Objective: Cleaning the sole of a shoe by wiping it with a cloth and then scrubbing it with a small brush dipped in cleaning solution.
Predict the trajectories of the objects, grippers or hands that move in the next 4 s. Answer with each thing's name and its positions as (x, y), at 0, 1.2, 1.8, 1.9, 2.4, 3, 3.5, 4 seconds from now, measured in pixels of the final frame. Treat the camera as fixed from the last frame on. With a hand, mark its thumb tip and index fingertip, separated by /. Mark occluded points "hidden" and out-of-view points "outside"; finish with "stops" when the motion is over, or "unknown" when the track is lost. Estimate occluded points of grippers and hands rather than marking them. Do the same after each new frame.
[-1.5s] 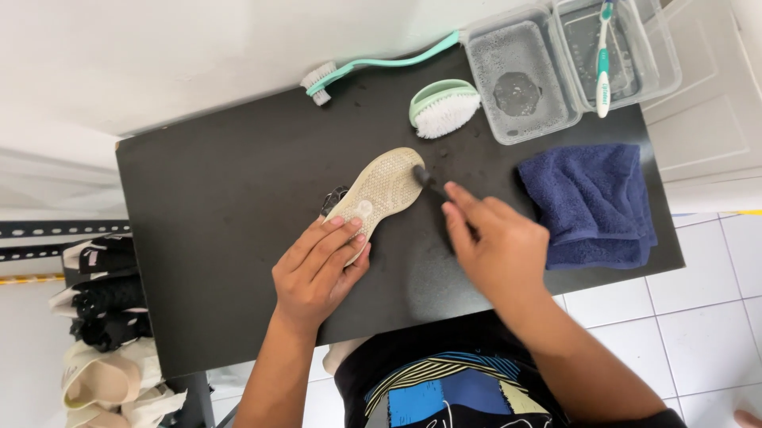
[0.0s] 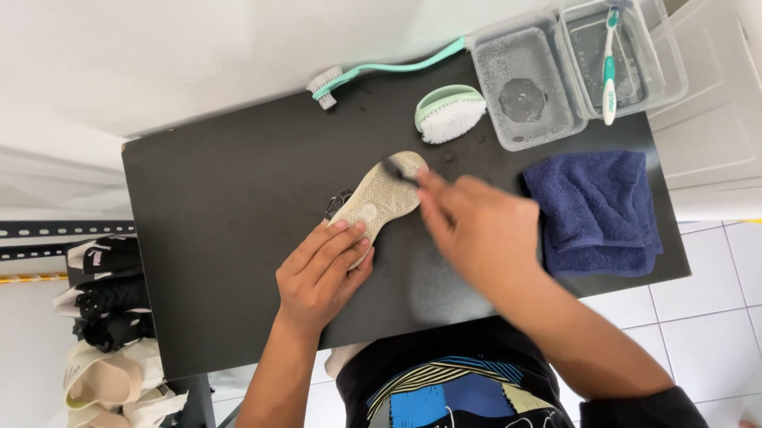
small black brush: (411, 182) (413, 186) (398, 204) (399, 199) (399, 199) (438, 165) (444, 167) (441, 188)
right hand: (420, 197)/(421, 181) (424, 202)/(425, 193) (409, 217)/(416, 214) (409, 212)/(418, 208) (410, 213)/(412, 201) (451, 173)/(448, 165) (457, 175)/(451, 165) (455, 200)/(452, 190)

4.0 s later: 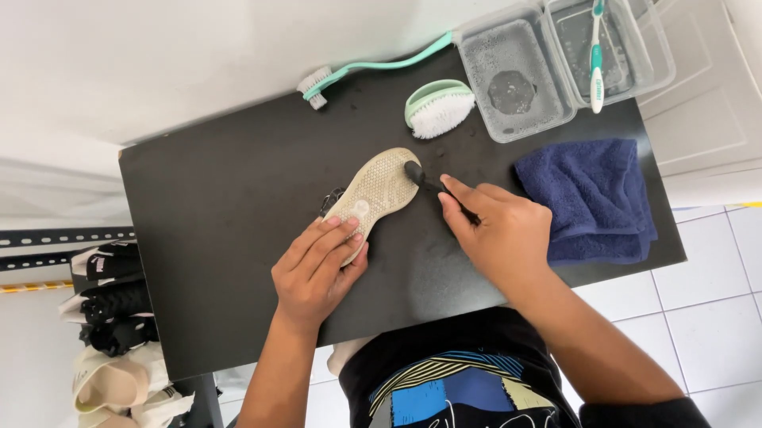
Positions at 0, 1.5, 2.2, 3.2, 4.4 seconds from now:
small black brush: (433, 185) (413, 216) (437, 177) (405, 177) (410, 186)
right hand: (448, 197)/(444, 187) (425, 231)/(429, 225) (445, 189)/(444, 175) (415, 187)/(415, 174) (418, 196)/(418, 183)

